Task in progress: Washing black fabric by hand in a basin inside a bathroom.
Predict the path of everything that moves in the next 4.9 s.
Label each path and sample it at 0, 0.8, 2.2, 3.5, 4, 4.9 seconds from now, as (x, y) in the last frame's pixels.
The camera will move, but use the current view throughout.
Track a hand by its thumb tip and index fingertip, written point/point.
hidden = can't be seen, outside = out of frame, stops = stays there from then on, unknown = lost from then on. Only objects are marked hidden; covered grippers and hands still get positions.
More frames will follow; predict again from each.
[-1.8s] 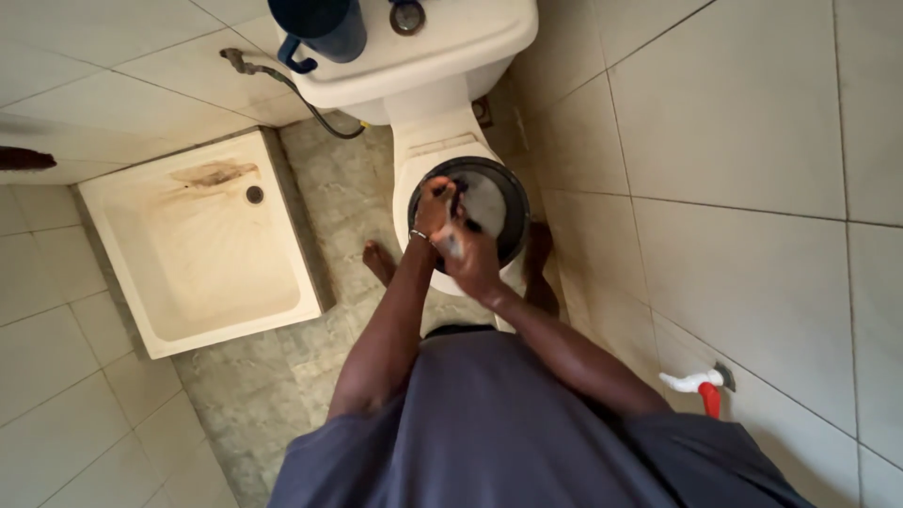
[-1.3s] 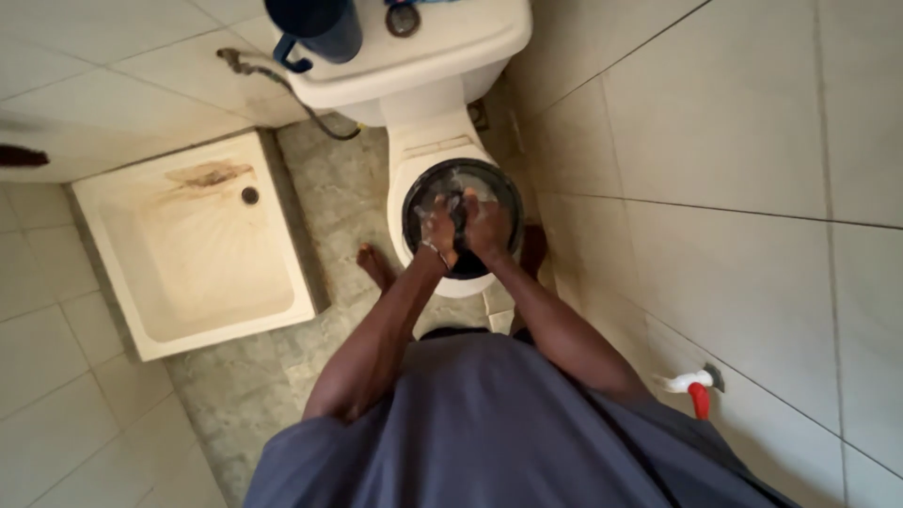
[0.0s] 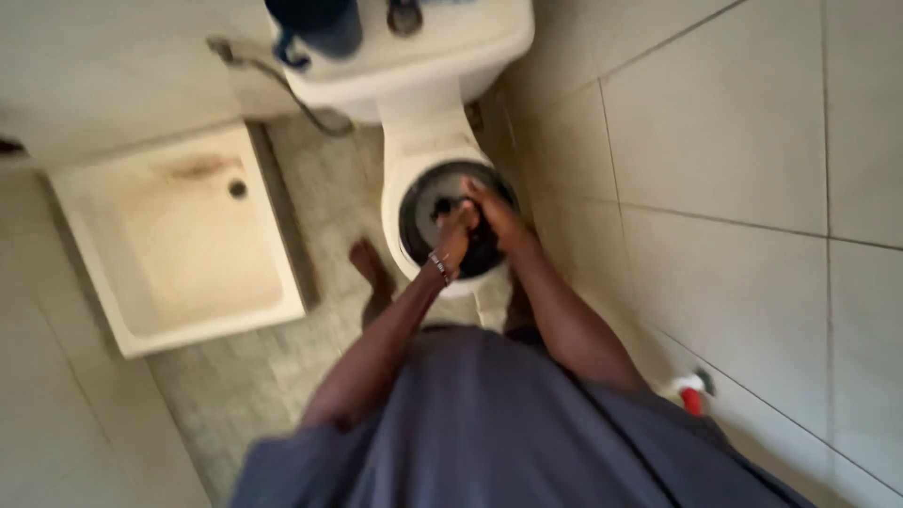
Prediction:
black wet garment: (473, 237) (464, 197) (473, 209) (466, 234) (463, 216) (467, 207)
left hand: (466, 208)/(471, 220) (450, 181)/(457, 209) (470, 219)/(467, 202) (453, 192)/(455, 200) (432, 184)/(434, 184) (454, 200)/(460, 203)
right hand: (469, 189)/(461, 198) (454, 209)/(457, 206) (423, 221)/(431, 220) (450, 176)/(449, 174) (438, 225)/(436, 221) (451, 200)/(461, 180)

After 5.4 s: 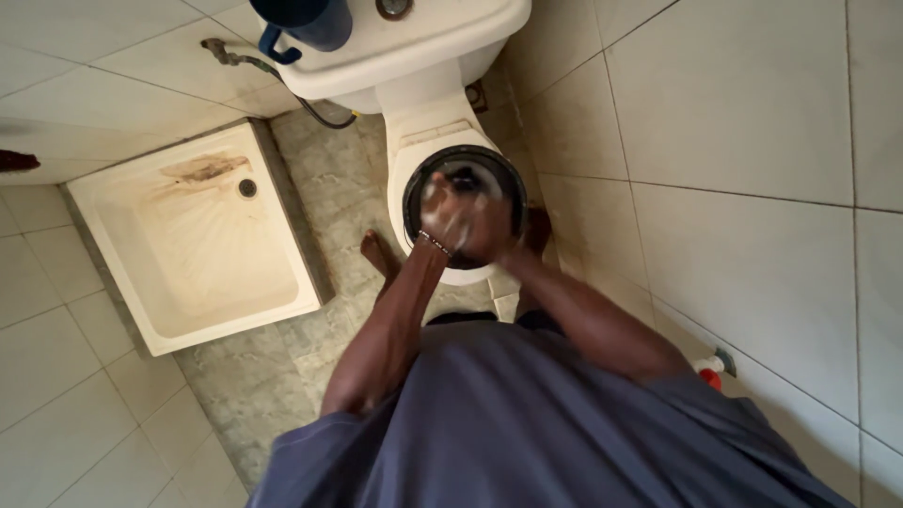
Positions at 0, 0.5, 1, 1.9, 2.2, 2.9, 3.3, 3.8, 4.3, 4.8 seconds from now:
black wet garment: (463, 186) (467, 212) (459, 189) (463, 195) (483, 232) (479, 222) (468, 207) (452, 207) (467, 206) (454, 201)
left hand: (446, 170)/(460, 178) (453, 184)/(458, 200) (448, 192)/(434, 181) (468, 210)/(463, 183) (471, 196)/(475, 206) (459, 187)/(459, 189) (442, 180)/(436, 171) (435, 175)/(440, 176) (446, 179)/(457, 188) (388, 170)/(398, 165)
right hand: (442, 201)/(449, 204) (456, 179)/(459, 184) (441, 212)/(446, 211) (430, 217)/(441, 214) (469, 179)/(464, 181) (450, 170)/(453, 171) (435, 228)/(433, 214) (451, 185)/(458, 197) (482, 153)/(480, 154) (500, 179)/(498, 161)

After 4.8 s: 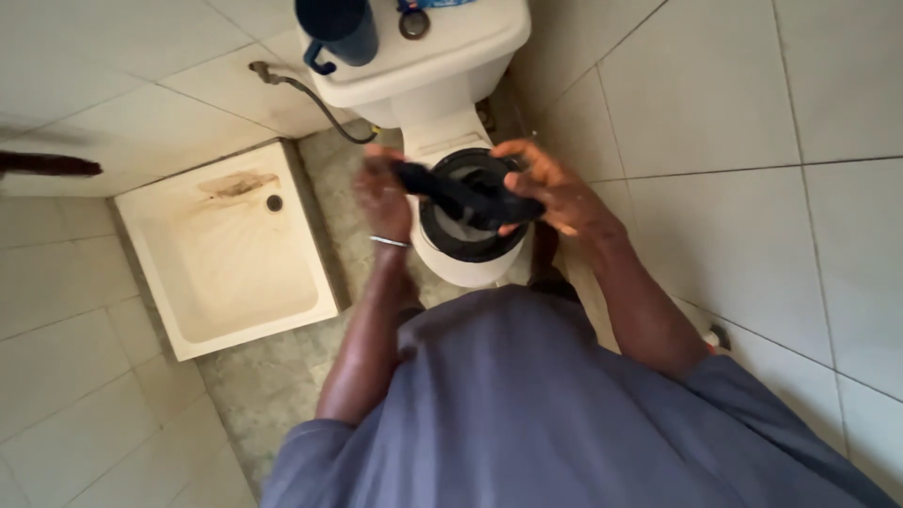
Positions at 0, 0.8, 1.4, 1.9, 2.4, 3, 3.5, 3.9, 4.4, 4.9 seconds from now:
black wet garment: (466, 198) (464, 210) (473, 206) (453, 199) (453, 215) (462, 241) (464, 208) (467, 216) (457, 225) (456, 205)
left hand: (406, 171)/(414, 168) (451, 189)/(466, 195) (490, 214)/(492, 210) (457, 211)/(461, 215) (442, 189)/(445, 191) (442, 186)/(446, 189) (438, 177)/(467, 191) (448, 186)/(462, 201) (441, 207)/(447, 197) (432, 190)/(435, 191)
right hand: (508, 172)/(506, 160) (458, 213)/(458, 213) (465, 175)/(467, 175) (455, 209)/(463, 205) (443, 224)/(451, 194) (456, 196)/(459, 186) (466, 216)/(466, 196) (435, 246)/(440, 224) (454, 209)/(461, 207) (437, 194)/(443, 180)

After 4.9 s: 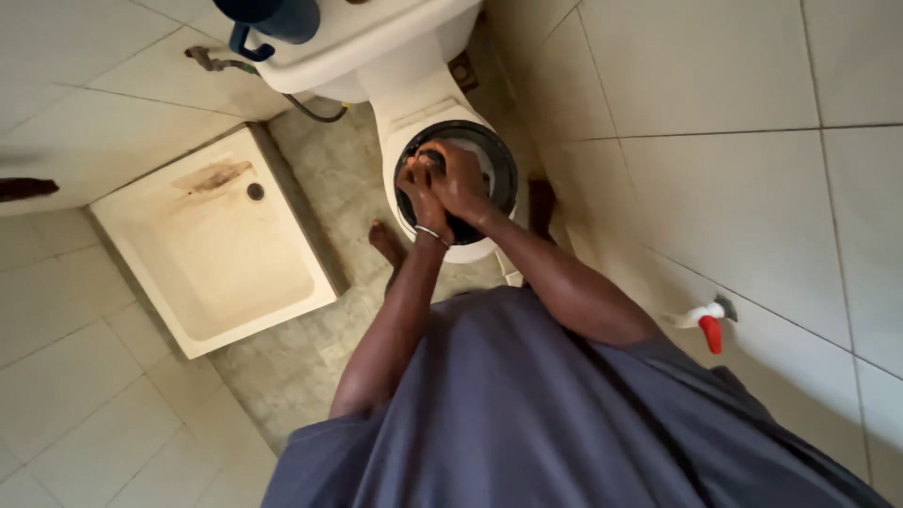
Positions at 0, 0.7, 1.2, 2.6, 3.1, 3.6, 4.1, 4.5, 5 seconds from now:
black wet garment: (442, 176) (467, 203) (460, 206) (442, 174) (453, 177) (475, 206) (443, 193) (460, 189) (440, 170)
left hand: (415, 163)/(419, 162) (457, 171)/(447, 166) (438, 175)/(446, 175) (441, 164)/(446, 173) (454, 171)/(445, 175) (457, 179)/(461, 177) (460, 189)/(458, 179) (442, 176)/(447, 184) (423, 153)/(422, 149)
right hand: (418, 168)/(424, 152) (443, 158)/(450, 146) (455, 167)/(462, 173) (441, 179)/(444, 176) (441, 199)/(447, 200) (450, 155)/(448, 157) (438, 175)/(453, 186) (453, 158)/(460, 168) (424, 180)/(426, 174)

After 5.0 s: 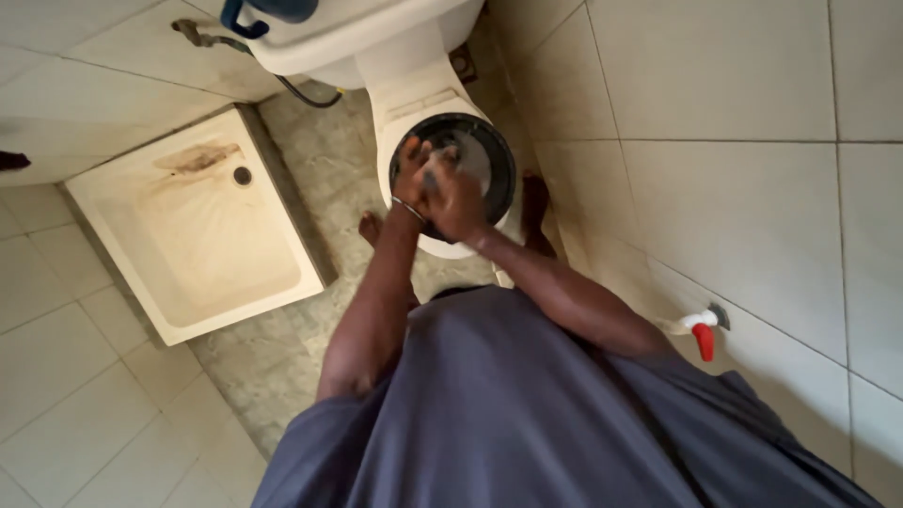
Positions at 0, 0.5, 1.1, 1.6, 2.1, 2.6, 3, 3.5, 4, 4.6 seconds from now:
black wet garment: (437, 169) (467, 189) (471, 209) (450, 201) (474, 163) (430, 152) (432, 132) (436, 158) (421, 144) (463, 209)
left hand: (420, 151)/(419, 147) (450, 157)/(448, 162) (452, 177)/(460, 180) (450, 187)/(447, 163) (417, 143)/(422, 129) (423, 118)/(426, 120) (422, 120)/(412, 104) (407, 145)/(435, 98) (409, 90)/(394, 99) (420, 161)/(425, 128)
right hand: (422, 180)/(425, 174) (450, 146)/(447, 153) (446, 160)/(451, 166) (408, 161)/(423, 162) (496, 189)/(520, 193) (432, 208)/(439, 115) (429, 163)/(431, 131) (426, 184)/(424, 172) (414, 169)/(424, 128) (423, 170)/(421, 168)

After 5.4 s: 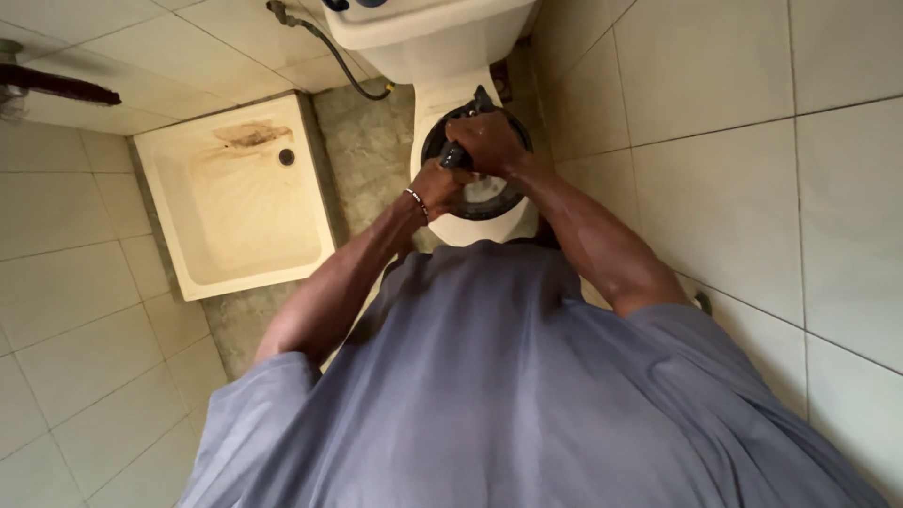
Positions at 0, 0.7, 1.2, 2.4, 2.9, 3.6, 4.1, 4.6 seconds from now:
black wet garment: (460, 141) (455, 144) (457, 131) (440, 135) (466, 174) (499, 134) (497, 78) (457, 131)
left hand: (471, 177)/(461, 180) (482, 181)/(467, 173) (491, 148)/(478, 159) (417, 131)/(414, 117) (485, 188)/(481, 195) (492, 108)/(479, 99) (490, 105)/(514, 101) (435, 120)/(471, 115)
right hand: (447, 145)/(457, 139) (437, 137)/(462, 117) (503, 144)/(498, 100) (449, 160)/(441, 131) (458, 139)/(465, 135) (506, 122)/(498, 113) (478, 131)/(450, 132) (467, 123)/(425, 127)

